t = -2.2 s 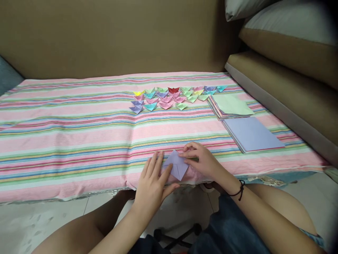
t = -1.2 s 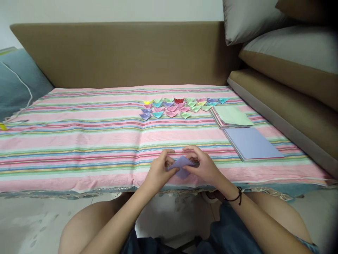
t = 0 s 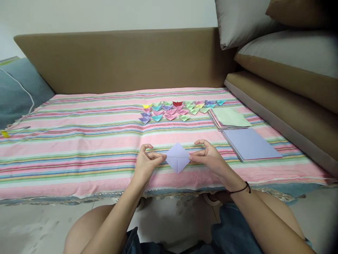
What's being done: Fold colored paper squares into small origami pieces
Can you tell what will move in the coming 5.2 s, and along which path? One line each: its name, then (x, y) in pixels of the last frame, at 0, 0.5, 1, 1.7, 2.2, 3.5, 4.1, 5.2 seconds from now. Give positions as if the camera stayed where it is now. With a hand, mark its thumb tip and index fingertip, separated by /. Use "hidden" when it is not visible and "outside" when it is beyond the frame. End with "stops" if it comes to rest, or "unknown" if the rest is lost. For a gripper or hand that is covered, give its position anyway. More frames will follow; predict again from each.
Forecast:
folded lavender origami paper: (178, 158) (179, 159) (181, 161) (183, 163) (185, 165) (187, 166) (186, 167) (187, 173)
left hand: (167, 155)/(152, 149) (167, 157)/(154, 149) (170, 158)/(157, 151) (180, 172)/(182, 163) (179, 162)/(177, 162) (179, 163)/(173, 165) (179, 162)/(175, 165) (182, 164)/(168, 158)
right hand: (189, 156)/(196, 145) (192, 156)/(197, 145) (191, 152)/(191, 144) (187, 161)/(185, 157) (186, 162)/(181, 157) (184, 157)/(186, 158) (183, 159)/(185, 158) (183, 161)/(187, 164)

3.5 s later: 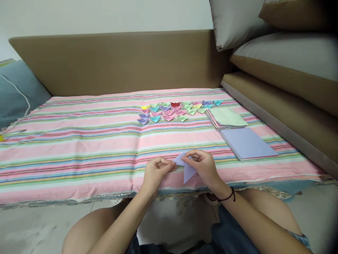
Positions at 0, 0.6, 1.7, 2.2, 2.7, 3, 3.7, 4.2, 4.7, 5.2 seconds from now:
left hand: (177, 164)/(172, 166) (178, 162)/(173, 165) (180, 165)/(167, 159) (180, 167)/(179, 159) (180, 167)/(178, 160) (182, 166)/(172, 154) (182, 165)/(168, 155) (184, 167)/(170, 154) (184, 168)/(172, 155) (182, 165)/(176, 154)

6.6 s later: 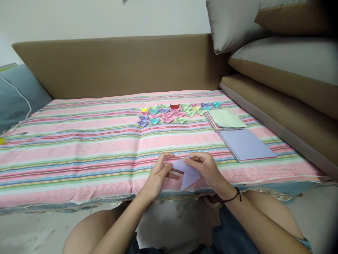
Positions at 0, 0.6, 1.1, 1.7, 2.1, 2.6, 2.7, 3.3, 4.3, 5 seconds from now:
folded lavender origami paper: (187, 172) (186, 173) (187, 172) (187, 172) (185, 172) (187, 170) (187, 169) (177, 162) (175, 158) (182, 170)
left hand: (174, 163)/(174, 157) (181, 170)/(180, 160) (185, 171)/(174, 159) (185, 169)/(170, 159) (185, 170)/(169, 159) (179, 163)/(171, 155) (177, 163)/(173, 155) (168, 154)/(172, 151) (179, 166)/(175, 164) (178, 175)/(183, 160)
right hand: (183, 160)/(186, 163) (184, 160)/(185, 164) (183, 158)/(184, 165) (185, 158)/(185, 164) (183, 159)/(183, 164) (185, 156)/(185, 160) (185, 157)/(185, 161) (186, 166)/(179, 166) (180, 163)/(184, 153) (187, 165)/(186, 153)

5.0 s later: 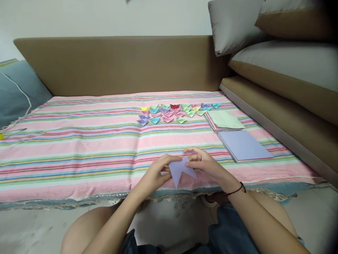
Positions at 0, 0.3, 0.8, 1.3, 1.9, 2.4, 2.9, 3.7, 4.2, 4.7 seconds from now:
folded lavender origami paper: (181, 168) (181, 161) (178, 156) (178, 156) (178, 157) (180, 157) (181, 158) (181, 159) stops
left hand: (177, 173)/(182, 159) (179, 168)/(182, 165) (175, 164)/(172, 161) (177, 162)/(170, 163) (176, 161)/(170, 164) (176, 162)/(168, 165) (182, 164)/(169, 152) (180, 163)/(169, 155) (177, 160)/(167, 153) (174, 160)/(167, 152)
right hand: (186, 163)/(185, 152) (185, 159)/(187, 151) (184, 160)/(182, 157) (180, 161)/(180, 160) (180, 159)/(182, 161) (180, 159)/(187, 153) (182, 158)/(188, 151) (182, 159)/(188, 152) (182, 158)/(189, 151) (184, 157)/(191, 150)

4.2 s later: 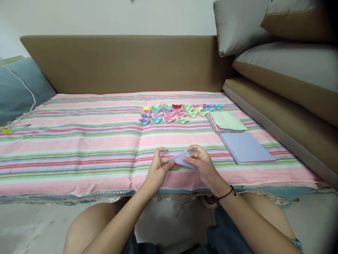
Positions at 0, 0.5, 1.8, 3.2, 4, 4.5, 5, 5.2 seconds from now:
folded lavender origami paper: (183, 159) (184, 159) (183, 160) (179, 161) (179, 159) (177, 154) stops
left hand: (179, 160)/(168, 152) (175, 159)/(168, 151) (177, 163)/(174, 156) (177, 159)/(178, 164) (176, 160)/(171, 154) (178, 159)/(176, 154) (180, 160)/(177, 151) (180, 160)/(176, 151)
right hand: (183, 158)/(190, 151) (185, 157)/(192, 150) (184, 160)/(190, 150) (179, 161)/(189, 149) (182, 158)/(186, 149) (180, 156)/(176, 151) stops

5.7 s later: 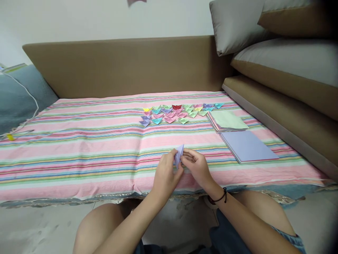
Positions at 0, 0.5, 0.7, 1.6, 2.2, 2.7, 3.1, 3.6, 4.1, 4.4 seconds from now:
folded lavender origami paper: (179, 155) (179, 153) (180, 152) (189, 156) (188, 157) (173, 145) (179, 147) (178, 157) (179, 157) (177, 160)
left hand: (178, 164)/(179, 151) (176, 159)/(178, 147) (175, 158)/(178, 148) (184, 162)/(183, 153) (181, 160)/(180, 158) (170, 150)/(169, 152) (178, 155)/(174, 148) (179, 162)/(176, 161) (178, 160)/(173, 158) (180, 162)/(176, 159)
right hand: (180, 157)/(177, 153) (181, 157)/(179, 161) (183, 156)/(180, 156) (184, 160)/(182, 153) (182, 159)/(182, 156) (185, 152)/(185, 145) (184, 154)/(183, 154) (184, 161)/(185, 162) (185, 159)/(187, 159) (181, 164)/(184, 166)

